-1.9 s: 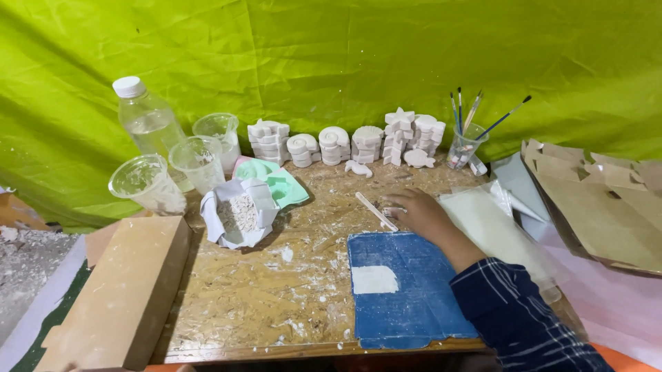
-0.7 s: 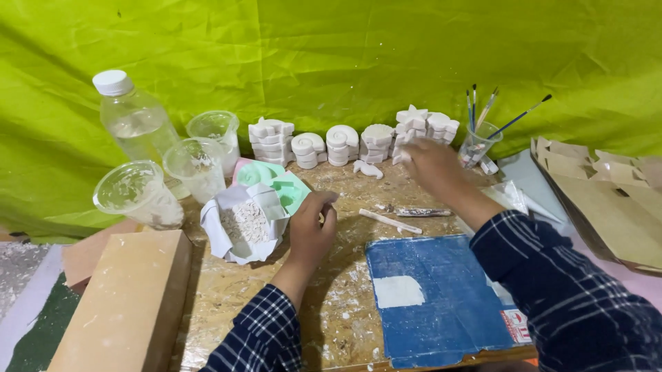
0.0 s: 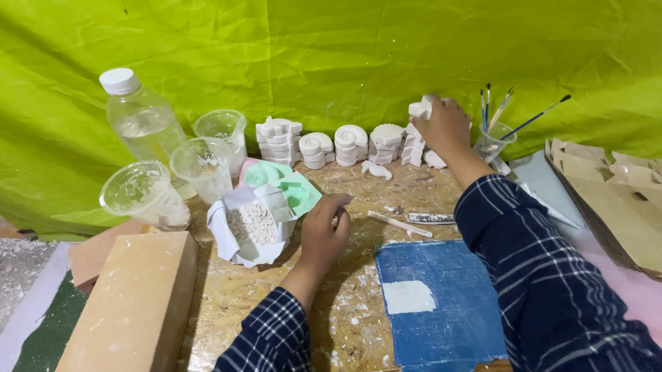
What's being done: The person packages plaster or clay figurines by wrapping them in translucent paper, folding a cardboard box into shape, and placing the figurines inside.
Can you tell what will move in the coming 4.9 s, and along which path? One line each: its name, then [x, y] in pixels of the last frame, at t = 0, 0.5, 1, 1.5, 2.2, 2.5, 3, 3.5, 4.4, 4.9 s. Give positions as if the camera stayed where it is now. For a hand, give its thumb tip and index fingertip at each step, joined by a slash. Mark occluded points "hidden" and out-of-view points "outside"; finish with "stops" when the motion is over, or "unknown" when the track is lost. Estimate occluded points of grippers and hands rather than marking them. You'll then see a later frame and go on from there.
white plaster star figurine: [421, 109] [390, 226] [339, 202] [328, 198] [315, 193] [309, 191] [340, 193] [370, 214] [378, 222] [377, 222]
white paper bowl of plaster shavings: [251, 225] [251, 225] [251, 225] [254, 222] [305, 210] [385, 257] [396, 273] stops
plaster-speckled craft knife: [429, 218] [429, 218] [429, 218] [429, 218] [429, 218] [429, 218] [429, 218] [432, 214] [424, 235] [420, 240]
left hand: [344, 207]/[352, 199] [400, 247]/[389, 212] [343, 201]/[337, 196] [386, 232]/[376, 219] [358, 218]/[364, 219] [308, 188]/[302, 188] [334, 199]/[337, 186] [383, 227]/[359, 197] [393, 243]/[376, 216] [392, 242]/[376, 217]
right hand: [412, 119]/[430, 98] [421, 210]/[389, 223] [421, 216]/[417, 204] [282, 228]/[303, 221] [350, 208]/[349, 216] [425, 249]/[428, 262] [435, 221]/[429, 212] [427, 223]/[421, 198] [416, 247]/[410, 220] [414, 251]/[408, 225]

